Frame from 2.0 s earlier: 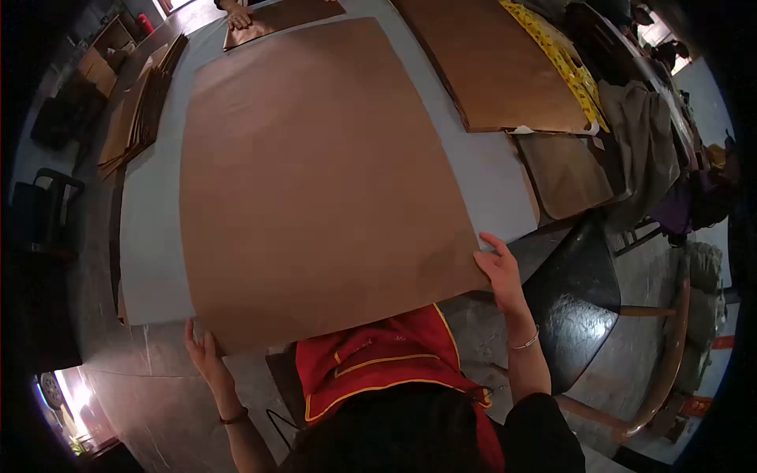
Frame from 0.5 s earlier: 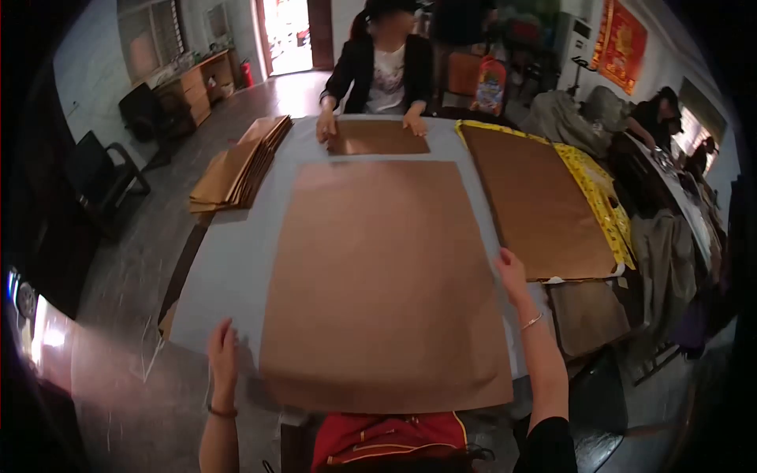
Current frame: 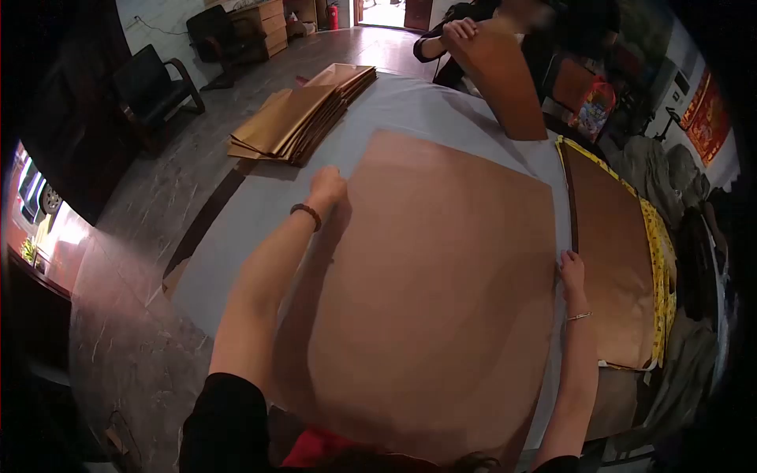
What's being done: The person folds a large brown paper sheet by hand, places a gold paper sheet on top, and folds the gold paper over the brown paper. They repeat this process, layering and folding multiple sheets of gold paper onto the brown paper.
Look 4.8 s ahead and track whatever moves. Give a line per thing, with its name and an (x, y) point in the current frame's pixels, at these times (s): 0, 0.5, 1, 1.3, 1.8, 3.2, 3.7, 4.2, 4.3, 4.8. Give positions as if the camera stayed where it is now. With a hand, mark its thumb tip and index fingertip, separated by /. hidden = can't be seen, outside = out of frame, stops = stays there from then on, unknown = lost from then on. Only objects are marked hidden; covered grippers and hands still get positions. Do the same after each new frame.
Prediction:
large brown and gold paper sheet: (432, 284) (439, 275) (443, 280) (438, 270) (436, 261) (452, 261) (464, 256) (460, 239) (450, 236) (444, 239)
left hand: (338, 179)/(336, 180) (363, 174)/(362, 166) (353, 187)/(358, 170) (358, 182)/(360, 171) (381, 143)/(381, 141) (392, 139)/(394, 138) (392, 133)/(395, 128) (385, 99)/(386, 92) (394, 103)/(395, 96) (397, 100)/(398, 95)
right hand: (562, 252)/(564, 252) (554, 231)/(553, 233) (552, 232)/(548, 235) (549, 210)/(546, 209) (545, 192)/(544, 190) (552, 192)/(547, 190) (559, 188)/(554, 189) (570, 159)/(571, 160) (570, 162)/(567, 162) (574, 166)/(571, 164)

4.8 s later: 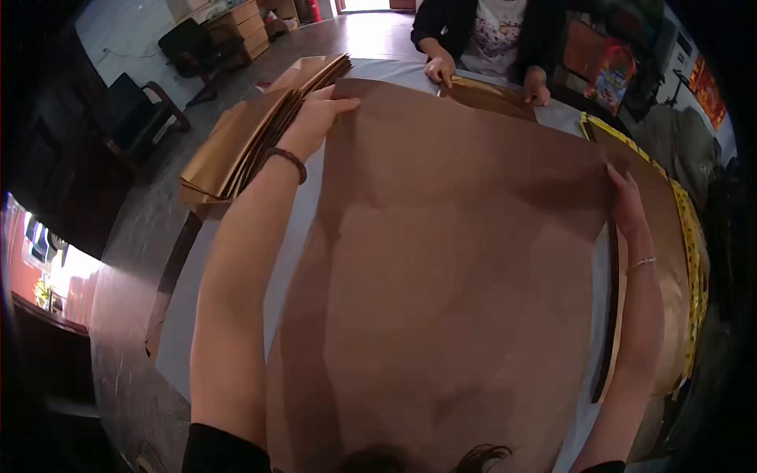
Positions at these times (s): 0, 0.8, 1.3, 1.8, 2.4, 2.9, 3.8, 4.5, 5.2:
large brown and gold paper sheet: (444, 278) (464, 266) (493, 281) (483, 292) (437, 261) (443, 261) (435, 387) (453, 393) (427, 386)
left hand: (356, 98)/(358, 91) (332, 74)/(338, 63) (291, 68)/(298, 62) (283, 76)/(289, 72) (286, 75)/(287, 79) (279, 71)/(287, 69) (269, 363)/(276, 355) (267, 382)/(288, 373) (270, 395)/(277, 373)
right hand: (613, 164)/(606, 158) (632, 161)/(626, 155) (655, 144)/(648, 134) (660, 144)/(649, 132) (645, 129)/(621, 130) (688, 161)/(683, 145) (582, 409)/(590, 388) (575, 419)/(575, 405) (569, 421)/(565, 409)

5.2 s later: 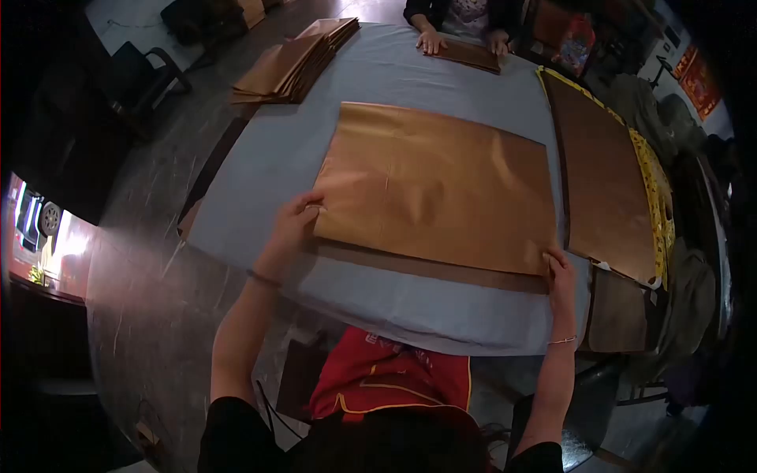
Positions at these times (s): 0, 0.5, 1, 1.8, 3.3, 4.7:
large brown and gold paper sheet: (435, 189) (430, 198) (443, 195) (460, 207) (430, 201) (423, 205)
left hand: (317, 205)/(322, 193) (313, 221)/(305, 195) (309, 223)/(307, 197) (309, 227)/(310, 201) (304, 228)/(297, 204) (304, 229)/(304, 207)
right hand: (552, 255)/(546, 249) (555, 255)/(550, 246) (553, 267)/(558, 256) (548, 278)/(549, 273) (547, 282)/(551, 272) (553, 278)/(556, 270)

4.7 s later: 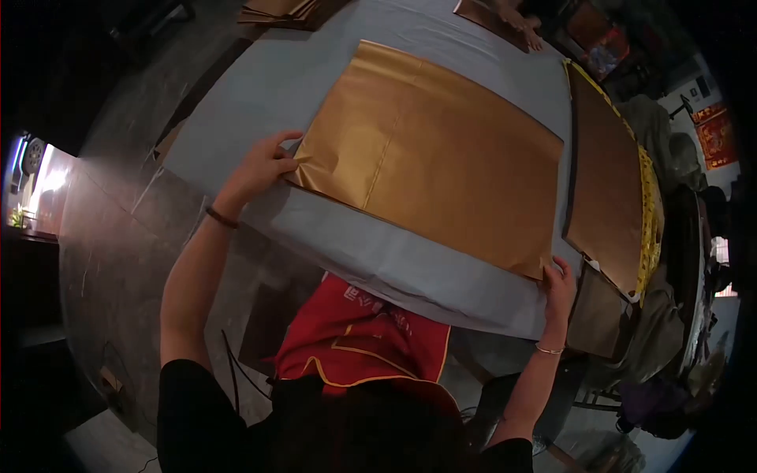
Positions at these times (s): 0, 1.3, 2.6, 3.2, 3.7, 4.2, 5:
large brown and gold paper sheet: (435, 156) (426, 158) (469, 170) (470, 170) (471, 171) (470, 172) (453, 160)
right hand: (550, 264)/(553, 256) (547, 263)/(549, 261) (546, 267)/(548, 262) (542, 270)/(544, 266) stops

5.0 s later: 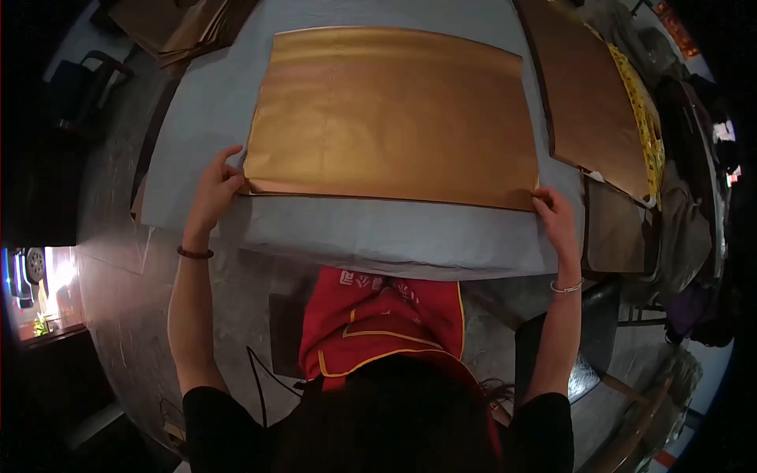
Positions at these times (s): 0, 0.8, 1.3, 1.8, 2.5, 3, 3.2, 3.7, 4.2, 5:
large brown and gold paper sheet: (394, 112) (388, 106) (388, 105) (383, 112) (377, 109) (381, 104) (379, 100) (391, 105) (386, 96) (405, 101)
left hand: (238, 177)/(238, 150) (239, 176)/(247, 156) (244, 181)/(250, 160) (268, 171)/(274, 154) (260, 176)/(277, 149) (258, 173)/(278, 150) (337, 127)/(338, 103) (375, 59)/(367, 39) (432, 59)/(422, 37) (317, 40)/(294, 29)
right hand: (536, 199)/(536, 194) (538, 197)/(538, 193) (537, 200)/(536, 195) (537, 199)/(535, 194) (384, 158)/(378, 123) (377, 169)/(381, 128) (378, 170)/(380, 128) unknown

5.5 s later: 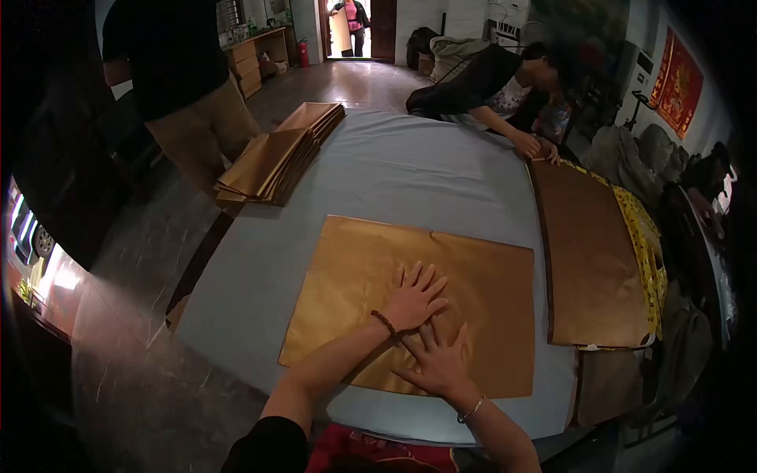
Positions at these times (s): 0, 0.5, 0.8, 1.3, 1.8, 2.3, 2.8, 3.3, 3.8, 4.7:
large brown and gold paper sheet: (416, 305) (419, 307) (416, 304) (422, 308) (414, 305) (414, 305) (406, 307) (405, 306) (412, 308) (397, 308)
left hand: (441, 303)/(442, 277) (439, 292)/(439, 275) (436, 294)/(437, 276) (440, 297)/(443, 277) (440, 296)/(441, 278) (439, 296)/(440, 275) (439, 294)/(439, 273) (459, 252)/(440, 229) (346, 230)/(325, 214) (450, 412)/(470, 381)
right hand: (396, 371)/(403, 334) (384, 259)/(397, 241) (392, 255)/(409, 235) (512, 258)/(531, 251) (418, 257)/(418, 238) (435, 276)/(438, 250) (482, 262)/(490, 240) (482, 264)/(490, 240) (483, 264)/(494, 247) (482, 263)/(494, 250)

